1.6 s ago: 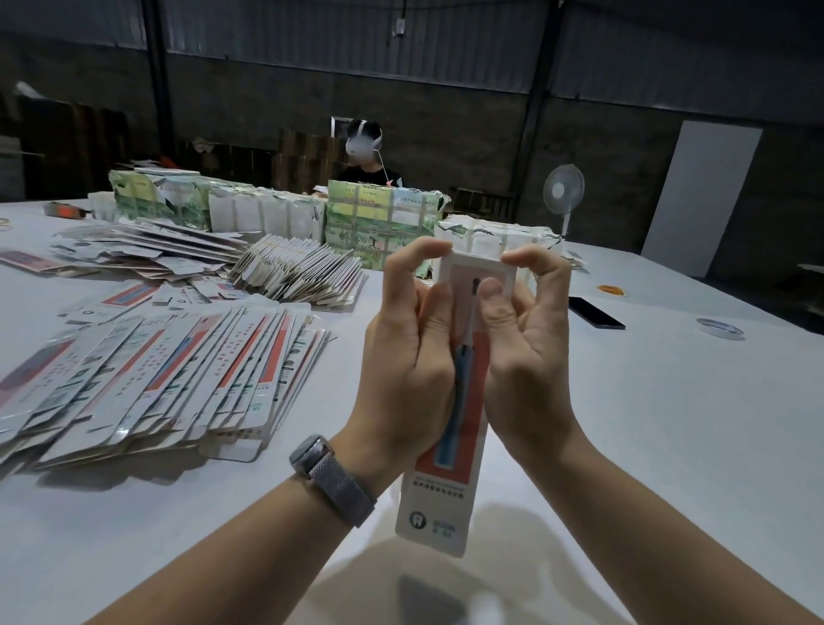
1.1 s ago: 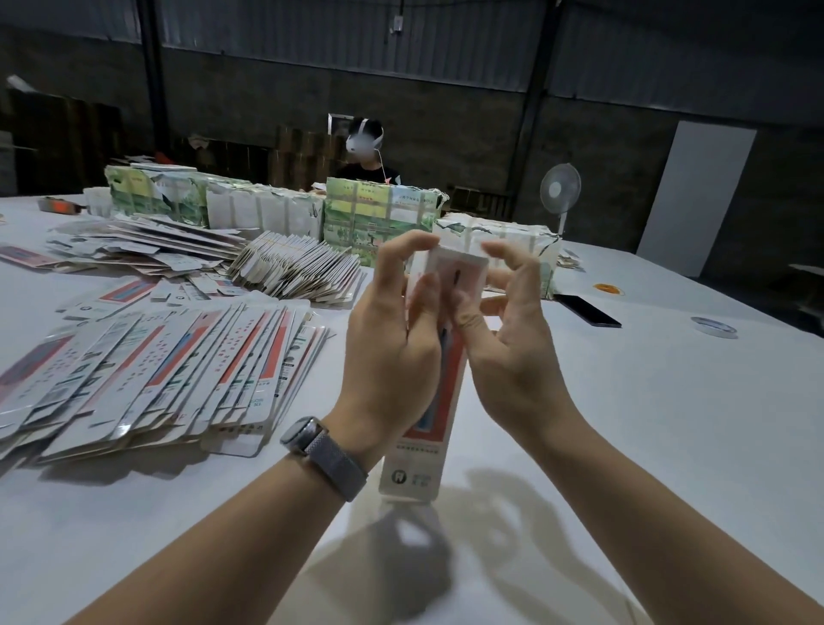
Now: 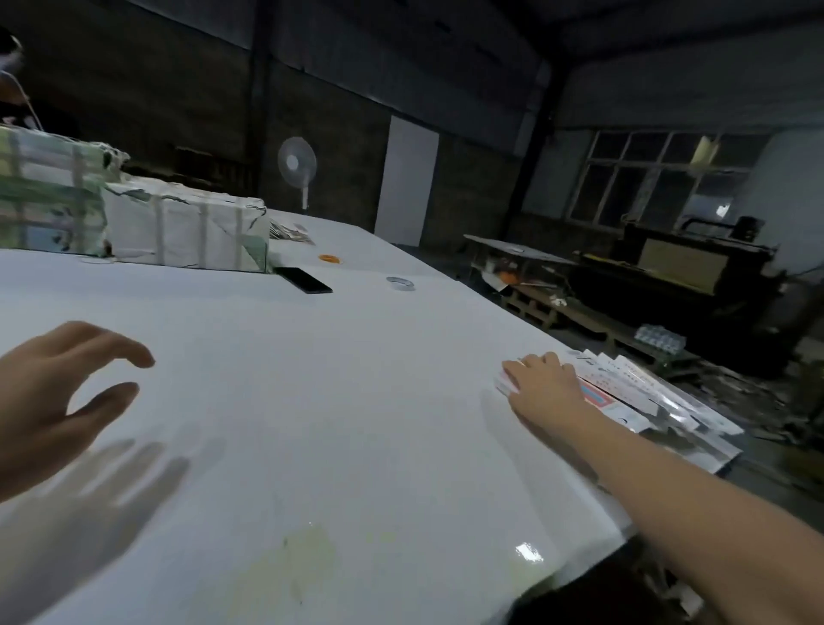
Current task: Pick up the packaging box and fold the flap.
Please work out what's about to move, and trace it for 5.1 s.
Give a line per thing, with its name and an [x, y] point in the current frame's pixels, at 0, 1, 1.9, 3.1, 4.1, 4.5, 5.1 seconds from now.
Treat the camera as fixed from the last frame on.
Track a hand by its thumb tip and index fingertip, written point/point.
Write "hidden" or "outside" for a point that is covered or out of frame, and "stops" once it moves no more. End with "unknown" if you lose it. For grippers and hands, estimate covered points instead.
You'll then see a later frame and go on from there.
pink and white toothbrush box: hidden hidden outside [86, 349] [76, 378] [112, 352] [99, 333]
left hand: [133, 393]/[149, 365] outside outside [78, 304]/[85, 275] [50, 289]/[123, 306] [71, 309]/[50, 263] [84, 317]/[95, 284]
right hand: [520, 391]/[507, 370] [73, 413]/[38, 415] [70, 412]/[34, 420] [117, 314]/[139, 257] [43, 379]/[87, 269] [134, 314]/[111, 262] [109, 309]/[113, 239]

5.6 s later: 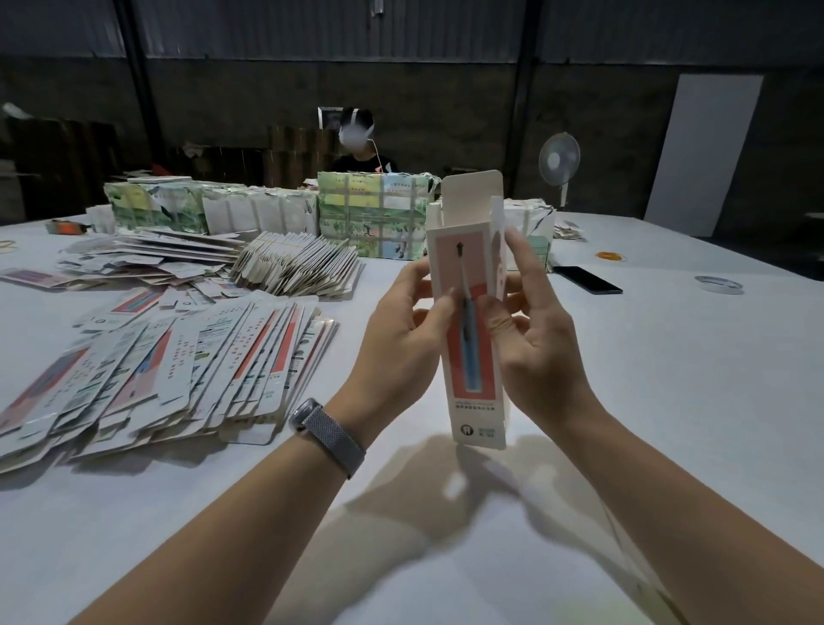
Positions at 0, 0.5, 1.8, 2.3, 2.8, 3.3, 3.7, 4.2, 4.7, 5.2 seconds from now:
pink and white toothbrush box: [469, 322] [469, 343] [466, 338] [446, 349] [457, 355] [461, 351] [462, 356] [447, 350] [431, 345] [430, 339]
left hand: [455, 286]/[459, 264] [458, 281]/[453, 218] [452, 262]/[443, 212] [440, 264]/[429, 206] [437, 264]/[433, 204] [444, 266]/[438, 202] [439, 266]/[445, 202] [421, 257]/[431, 192] [401, 245]/[414, 202] [404, 245]/[407, 182]
right hand: [484, 292]/[505, 224] [487, 295]/[505, 214] [481, 202]/[476, 215] [464, 227]/[457, 228] [468, 224]/[446, 218] [482, 211]/[462, 220] [483, 214]/[459, 221] [487, 204]/[438, 216] [437, 246]/[455, 197] [430, 244]/[454, 213]

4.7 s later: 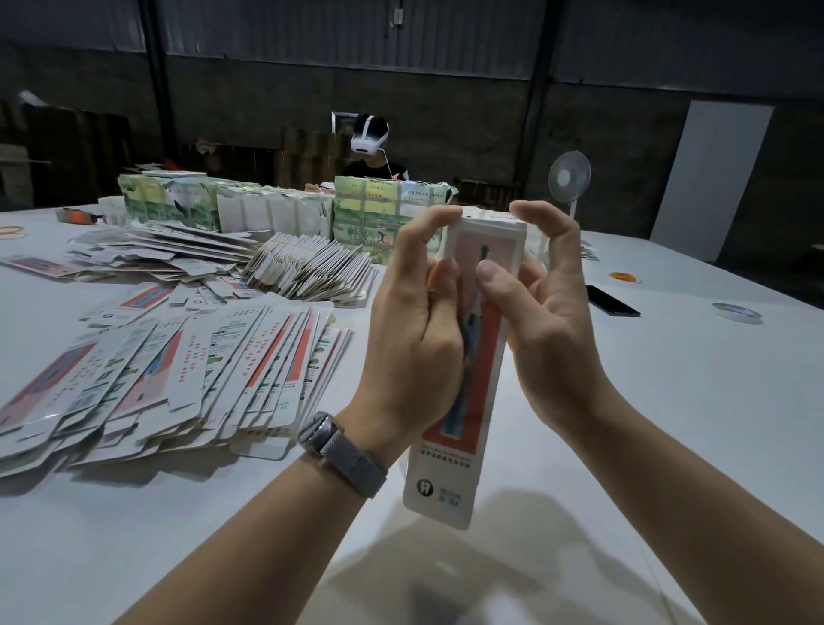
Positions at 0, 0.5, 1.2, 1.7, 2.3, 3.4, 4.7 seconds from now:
pink and white toothbrush box: [471, 367] [469, 361] outside outside hidden hidden hidden
pink and white toothbrush box: hidden hidden hidden hidden hidden [330, 353] [504, 364]
left hand: [444, 259]/[463, 214] [448, 258]/[457, 192] [517, 323]/[532, 275] [526, 388]/[559, 371] [374, 365]/[380, 316] [339, 358]/[327, 339] [508, 334]/[511, 308]
right hand: [483, 262]/[507, 211] [475, 259]/[504, 227] [777, 448]/[763, 381] outside [445, 408]/[430, 386] [452, 425]/[430, 419] [523, 335]/[524, 284]

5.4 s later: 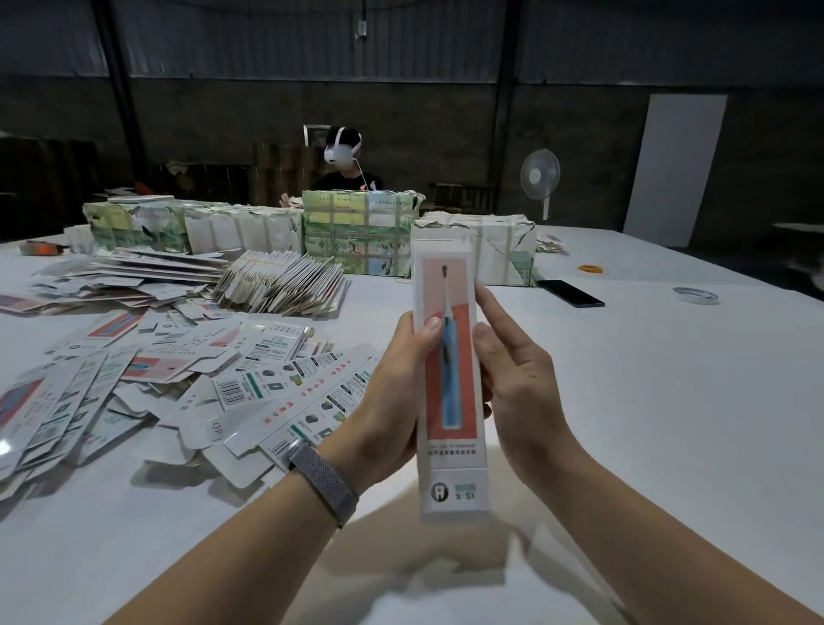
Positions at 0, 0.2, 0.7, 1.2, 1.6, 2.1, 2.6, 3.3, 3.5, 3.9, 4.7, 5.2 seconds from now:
pink and white toothbrush box: [449, 376] [446, 376] [446, 369] [455, 360] [460, 361] [457, 363] [472, 376] [465, 382] [468, 383] [470, 384] [480, 380] [478, 379]
left hand: [445, 318]/[465, 315] [447, 320]/[468, 311] [413, 300]/[455, 295] [427, 306]/[447, 311] [438, 309]/[444, 275] [437, 304]/[454, 249] [460, 308]/[484, 256] [460, 312]/[477, 265] [465, 316]/[486, 267] [472, 319]/[483, 262] [486, 323]/[487, 246] [477, 315]/[490, 261]
right hand: [476, 317]/[475, 272] [468, 326]/[475, 274] [468, 330]/[472, 279] [482, 319]/[476, 266] [481, 314]/[514, 241] [482, 321]/[491, 249] [505, 290]/[524, 278] [513, 272]/[512, 280] [503, 278]/[512, 267] [493, 285]/[494, 276] [526, 265]/[522, 264] [519, 286]/[510, 268]

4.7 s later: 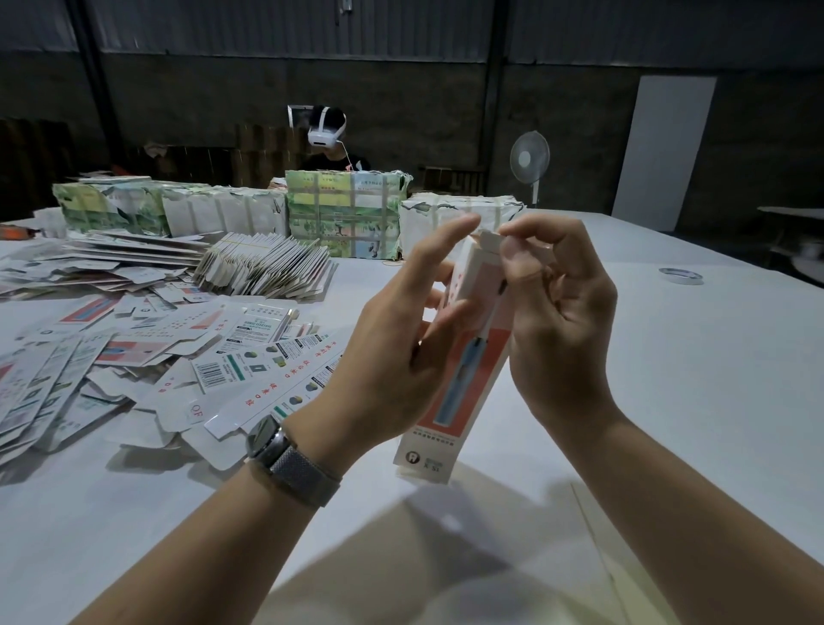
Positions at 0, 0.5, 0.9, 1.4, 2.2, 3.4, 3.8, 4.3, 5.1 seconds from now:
pink and white toothbrush box: [466, 358] [465, 357] [458, 348] [454, 351] [442, 298] outside outside hidden hidden
left hand: [470, 296]/[471, 215] [461, 288]/[474, 231] [444, 285]/[454, 234] [442, 281]/[463, 237] [411, 250]/[380, 216] [415, 359]/[415, 346] [372, 389]/[370, 343] [345, 389]/[356, 335] [330, 387]/[297, 344]
right hand: [511, 235]/[506, 232] [504, 257]/[494, 237] [486, 263]/[509, 238] [482, 262]/[500, 247] [417, 333]/[451, 246] [791, 386]/[794, 362] [453, 354]/[450, 343] [438, 387]/[423, 379] [444, 379]/[429, 370]

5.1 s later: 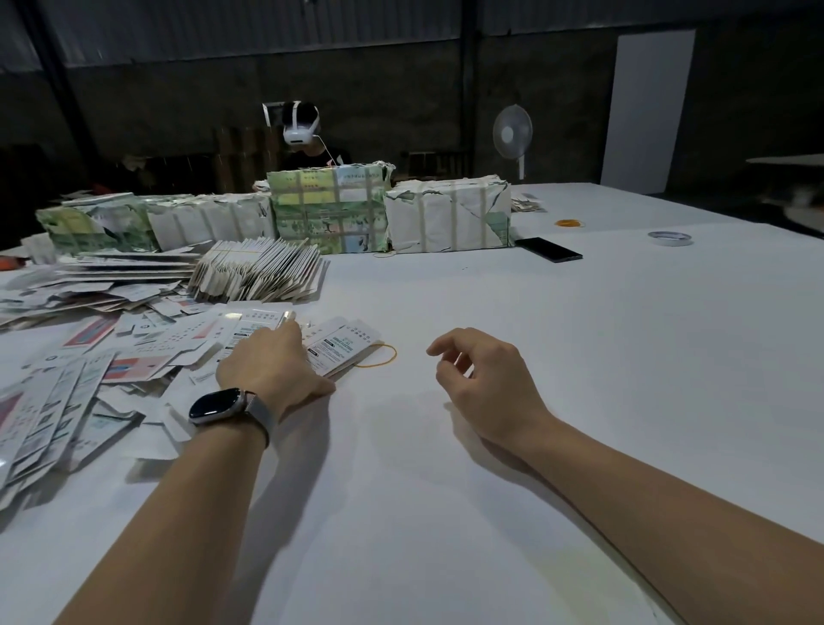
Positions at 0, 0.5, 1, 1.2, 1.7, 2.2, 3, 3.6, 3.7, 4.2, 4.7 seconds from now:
pink and white toothbrush box: [257, 348] [391, 250] [450, 324] [446, 333] [444, 352] [447, 352] [436, 339] [438, 347] [440, 353] [469, 371] [469, 370]
left hand: [333, 383]/[296, 344] [352, 254]/[355, 265] [425, 291]/[440, 294] [431, 310]/[428, 297] [450, 305]/[429, 296] [457, 309]/[430, 294] [445, 296]/[449, 271] [402, 271]/[446, 268] [398, 270]/[437, 275] [423, 299]/[452, 296] [454, 301]/[477, 281]
right hand: [441, 364]/[426, 357] [430, 332]/[430, 307] [465, 288]/[484, 257] [478, 291]/[480, 246] [466, 306]/[448, 275] [472, 299]/[457, 250] [452, 301]/[450, 249] [455, 299]/[465, 248] [455, 299]/[463, 249] [475, 283]/[480, 227] [487, 272]/[484, 224]

